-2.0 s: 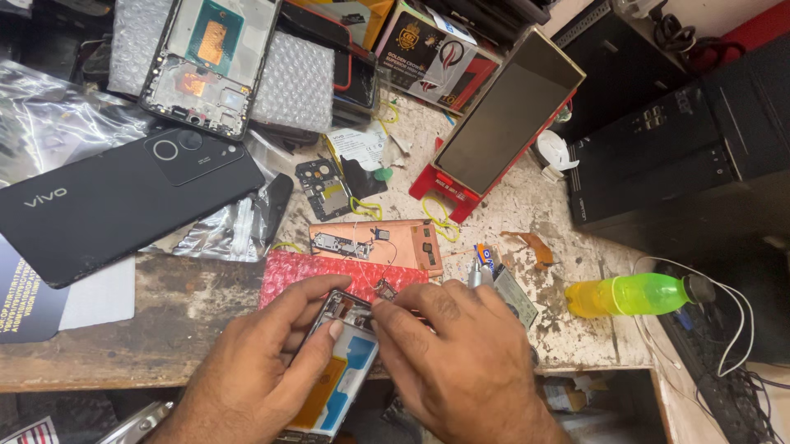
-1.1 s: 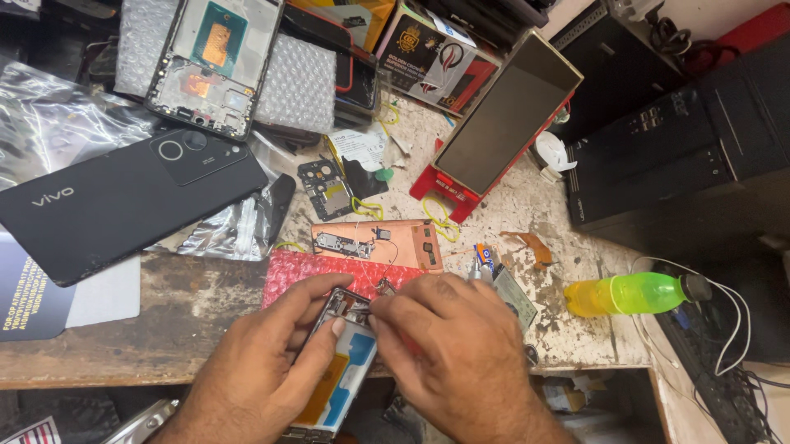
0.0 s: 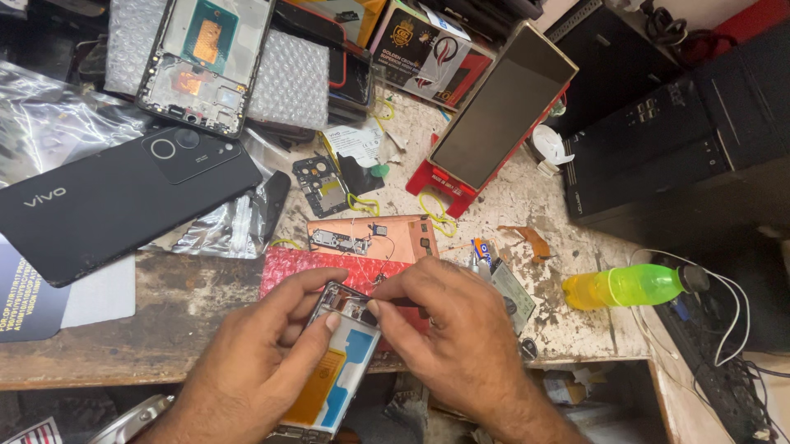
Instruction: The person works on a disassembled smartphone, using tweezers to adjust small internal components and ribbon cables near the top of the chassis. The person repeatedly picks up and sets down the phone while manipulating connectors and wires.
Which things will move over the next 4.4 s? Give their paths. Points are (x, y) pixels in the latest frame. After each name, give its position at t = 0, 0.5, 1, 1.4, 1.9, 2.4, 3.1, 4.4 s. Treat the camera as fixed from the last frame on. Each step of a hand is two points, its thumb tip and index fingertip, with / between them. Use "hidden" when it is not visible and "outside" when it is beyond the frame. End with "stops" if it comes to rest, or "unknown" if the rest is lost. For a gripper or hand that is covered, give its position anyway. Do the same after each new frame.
black tweezers: (393, 302) (406, 298) (393, 304) (379, 312) (375, 307) (392, 306) (379, 298) (403, 292)
right hand: (379, 312)/(387, 301) (382, 306)/(385, 295) (375, 318)/(372, 294) (371, 316)/(364, 303) (369, 313)/(366, 301) (369, 314)/(375, 285) (357, 316)/(362, 285) (369, 319)/(363, 296)

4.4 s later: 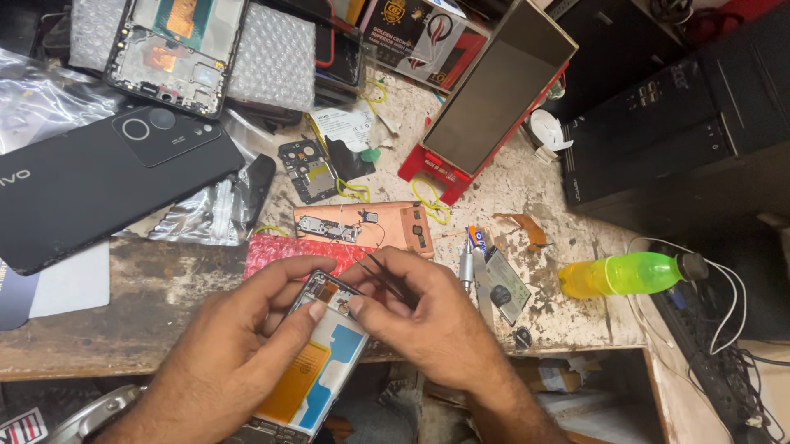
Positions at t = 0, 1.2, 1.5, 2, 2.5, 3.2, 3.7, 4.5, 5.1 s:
open smartphone chassis with orange and blue film: (314, 358) (294, 343) (288, 348) (296, 350) (294, 353) (292, 355) (296, 354) (294, 360) (297, 361)
black tweezers: (390, 281) (376, 301) hidden hidden hidden hidden (384, 320) stops
left hand: (316, 312)/(329, 271) (278, 298)/(287, 248) (282, 294)/(293, 244) (282, 302)/(302, 246) (290, 305)/(305, 256) (270, 291)/(302, 262) (271, 289)/(301, 258) (268, 293)/(300, 263) (265, 303)/(298, 268)
right hand: (354, 309)/(348, 286) (391, 313)/(394, 293) (359, 322)/(364, 305) (371, 316)/(376, 298) (351, 315)/(365, 277) (352, 315)/(361, 282) (398, 306)/(408, 289) (385, 292)/(387, 273) (387, 292)/(391, 281)

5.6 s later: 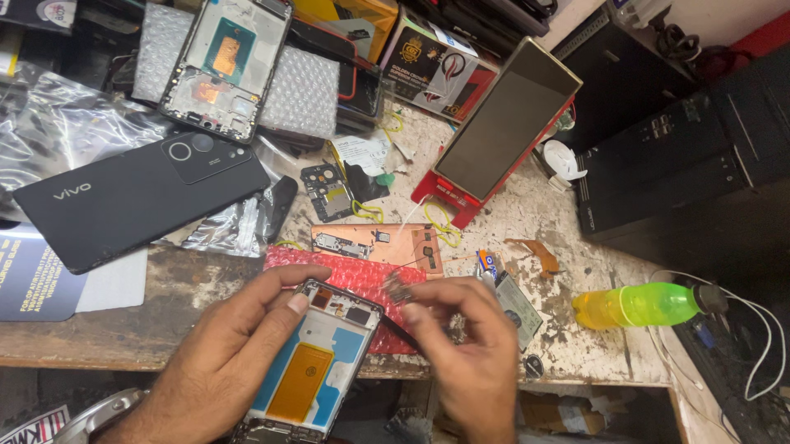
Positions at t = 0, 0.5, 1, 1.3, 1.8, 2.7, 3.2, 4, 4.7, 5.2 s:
small circuit board with antenna wires: (397, 289) (328, 294) (329, 294) (336, 291) (326, 293) (328, 297) (331, 297) stops
right hand: (408, 310)/(415, 293) (354, 314)/(357, 293) (354, 311)/(357, 290) (360, 308)/(364, 287) (344, 315)/(351, 295) (352, 317)/(352, 295) (357, 317)/(358, 296) (351, 330)/(353, 308) stops

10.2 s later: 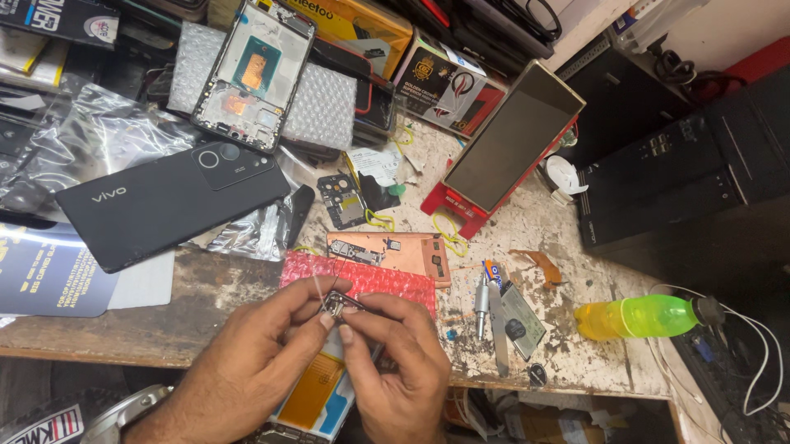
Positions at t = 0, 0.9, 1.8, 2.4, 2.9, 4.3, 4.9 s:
open smartphone chassis with orange and blue film: (323, 372) (322, 374) (329, 372) (329, 374) (331, 377) (320, 378) (317, 389)
left hand: (319, 324)/(336, 288) (323, 331)/(340, 292) (330, 322)/(349, 281) (315, 332)/(336, 290) (317, 333)/(334, 290) (327, 337)/(339, 294) (320, 345)/(331, 302)
right hand: (346, 332)/(352, 313) (344, 335)/(356, 311) (376, 324)/(378, 310) (372, 326)/(381, 312) (355, 340)/(368, 305) (341, 324)/(349, 304) (341, 328)/(349, 303)

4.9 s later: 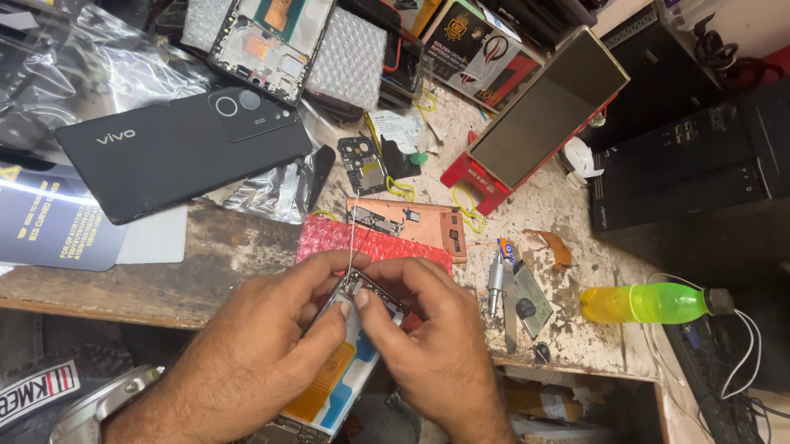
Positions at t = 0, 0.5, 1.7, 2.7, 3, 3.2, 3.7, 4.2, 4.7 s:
left hand: (340, 316)/(351, 271) (342, 310)/(353, 265) (339, 315)/(355, 264) (334, 310)/(330, 290) (345, 317)/(345, 292) (336, 324)/(338, 293) (333, 329)/(337, 289) stops
right hand: (364, 300)/(371, 274) (362, 292)/(371, 276) (366, 301)/(374, 280) (363, 301)/(367, 279) (358, 304)/(364, 281) (358, 303)/(365, 280) (355, 301)/(362, 281) (357, 296)/(364, 279) (378, 310)/(376, 277)

